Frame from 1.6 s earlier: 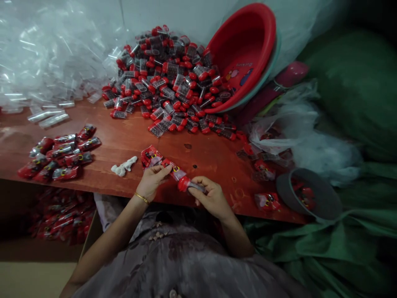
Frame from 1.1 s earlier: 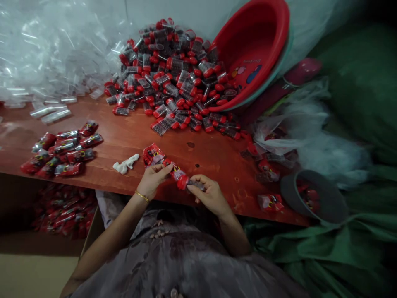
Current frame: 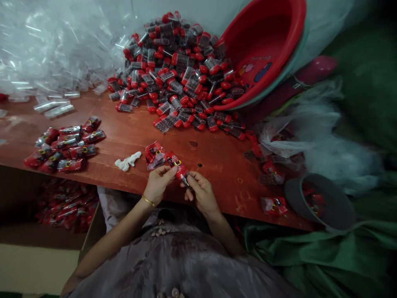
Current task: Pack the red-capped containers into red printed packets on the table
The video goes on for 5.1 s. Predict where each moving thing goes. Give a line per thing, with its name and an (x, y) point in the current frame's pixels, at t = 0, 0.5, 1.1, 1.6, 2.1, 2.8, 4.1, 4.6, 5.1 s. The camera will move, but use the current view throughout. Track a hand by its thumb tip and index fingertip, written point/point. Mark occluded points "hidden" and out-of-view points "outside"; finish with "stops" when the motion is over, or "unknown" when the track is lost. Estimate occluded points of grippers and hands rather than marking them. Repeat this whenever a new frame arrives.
red-capped container: (184, 177) (183, 176) (200, 170) (208, 168) (206, 173) (200, 180) (195, 186) stops
red printed packet: (176, 165) (175, 164) (181, 183) (177, 173) (174, 171) (178, 171) (180, 171) (179, 172) (176, 173)
left hand: (179, 169)/(176, 172) (180, 168)/(177, 170) (180, 184)/(174, 191) (178, 174)/(175, 173) (171, 168)/(170, 170) (175, 170)/(173, 170) (172, 167)/(173, 170) (174, 167)/(173, 168) (181, 171)/(173, 169)
right hand: (188, 176)/(184, 177) (187, 176)/(184, 177) (195, 177)/(194, 163) (185, 174)/(183, 179) (212, 174)/(206, 168) (196, 186)/(198, 183) (190, 190)/(192, 188) (190, 189)/(190, 185) (188, 189)/(188, 184)

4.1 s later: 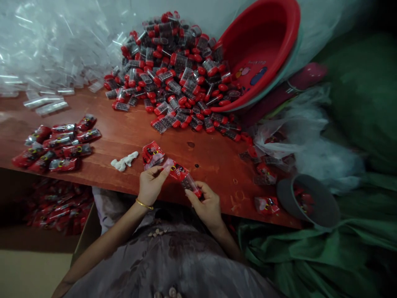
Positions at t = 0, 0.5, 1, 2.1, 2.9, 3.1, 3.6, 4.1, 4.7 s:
red-capped container: (192, 186) (192, 186) (189, 187) (186, 185) (178, 173) (178, 171) (176, 170) (87, 150) (84, 158)
red printed packet: (177, 171) (177, 173) (173, 174) (173, 173) (170, 162) (174, 167) (172, 167) (81, 149) (78, 158)
left hand: (170, 168)/(171, 170) (172, 167)/(170, 169) (179, 171)/(171, 170) (179, 168)/(172, 169) (182, 168)/(178, 169) (185, 174)/(183, 175) (177, 175)/(180, 180) (87, 152)/(97, 152) (80, 159)/(90, 153)
right hand: (188, 190)/(189, 189) (187, 189)/(187, 185) (185, 190)/(186, 185) (183, 188)/(184, 184) (185, 181)/(184, 174) (185, 179)/(184, 168) (180, 178)/(178, 174) (166, 171)/(164, 171) (160, 123)/(165, 115)

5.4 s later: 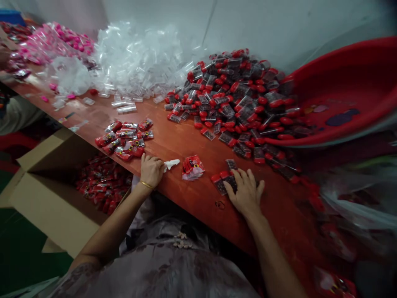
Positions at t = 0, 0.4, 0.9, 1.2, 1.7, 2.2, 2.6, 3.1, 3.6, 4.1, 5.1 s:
handful of red-capped containers: (231, 177) (234, 182) (235, 184) (249, 178) stops
red printed packet: hidden hidden (195, 165) (203, 168) (199, 177) (199, 182) (199, 182) (199, 183) (202, 184) (210, 192) (212, 181)
red-capped container: hidden hidden hidden hidden hidden hidden (234, 190) (233, 189) (232, 200) (226, 213) (220, 195)
left hand: (166, 165)/(166, 169) (196, 170)/(196, 163) (193, 170)/(195, 168) (202, 176)/(204, 173) (211, 185)/(205, 184) (205, 182)/(197, 184) (206, 181)/(198, 184) (206, 181)/(199, 184) (208, 180)/(203, 184) (217, 190)/(210, 191) (219, 194)/(214, 192)
right hand: (227, 182)/(231, 170) (232, 187)/(244, 174) (234, 189)/(240, 180) (213, 180)/(210, 174) (210, 183)/(203, 188) (222, 195)/(224, 186) (244, 198)/(243, 203) (242, 195)/(234, 185) (231, 205)/(224, 200) (226, 212)/(220, 212) (226, 199)/(217, 199)

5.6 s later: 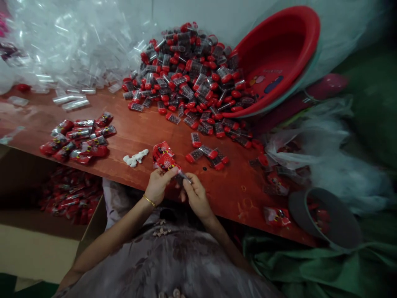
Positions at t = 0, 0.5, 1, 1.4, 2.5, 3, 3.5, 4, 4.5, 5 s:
red printed packet: (169, 164) (168, 163) (156, 161) (91, 152) stops
red-capped container: (179, 175) (176, 170) (159, 164) (96, 151) stops
red printed packet: hidden hidden hidden (163, 153) (171, 151) (173, 157) (173, 165) stops
red-capped container: (194, 156) (194, 156) (194, 156) (193, 158) (198, 161) stops
left hand: (180, 170)/(178, 171) (177, 169)/(177, 172) (163, 165)/(164, 169) (128, 135)/(128, 135) (174, 156)/(170, 147) (179, 159)/(173, 158) (182, 167)/(174, 165) (182, 166)/(174, 165) (181, 166)/(176, 165) (179, 167)/(172, 169)
right hand: (184, 180)/(181, 179) (178, 174)/(177, 175) (164, 168)/(167, 172) (191, 164)/(194, 153) (181, 152)/(176, 154) (184, 160)/(180, 161) (248, 214)/(254, 203) (228, 191)/(227, 183) (199, 170)/(194, 160) (191, 170)/(185, 167)

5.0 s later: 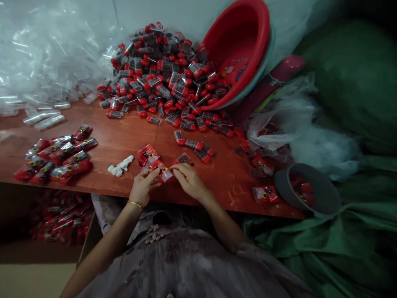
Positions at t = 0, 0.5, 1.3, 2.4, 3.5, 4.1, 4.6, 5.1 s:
red printed packet: (160, 170) (160, 168) (163, 169) (159, 161) (73, 160) (70, 170) stops
red-capped container: (182, 160) (181, 168) (177, 182) (170, 171) (76, 161) (75, 169) stops
red-capped container: (243, 148) (243, 148) (243, 148) (243, 148) (243, 148) (241, 142) (192, 176) (190, 175)
left hand: (162, 169)/(157, 172) (159, 165)/(155, 170) (167, 172)/(163, 169) (172, 171)/(171, 171) (85, 163)/(94, 165) (115, 167)/(116, 165) (193, 185)/(195, 176) (189, 181)/(190, 178)
right hand: (176, 169)/(170, 167) (183, 172)/(179, 170) (179, 180)/(175, 182) (179, 179)/(175, 176) (175, 170)/(177, 169) (233, 146)/(243, 139) (193, 176)/(193, 163) (199, 161)/(191, 162)

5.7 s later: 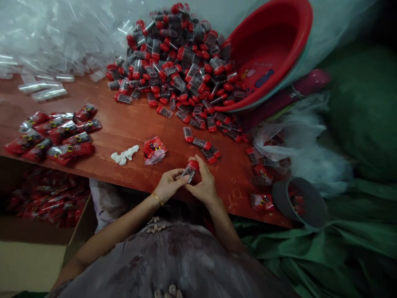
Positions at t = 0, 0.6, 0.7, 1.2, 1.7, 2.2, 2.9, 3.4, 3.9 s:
red printed packet: hidden hidden hidden hidden (154, 149) (155, 148) (157, 163) (160, 159) (159, 158)
left hand: (192, 176)/(192, 172) (194, 181)/(197, 175) (193, 180)/(195, 175) (150, 156)/(148, 152) (142, 149)/(141, 143) (155, 149)/(156, 147) (165, 162)/(161, 162) (165, 159)/(159, 159) (164, 155)/(161, 161)
right hand: (183, 179)/(195, 154) (185, 183)/(190, 163) (185, 182)/(188, 165) (181, 173)/(188, 154) (184, 176)/(192, 157) (178, 170)/(178, 162) (166, 163)/(162, 168) (188, 163)/(183, 160) (187, 168)/(191, 166)

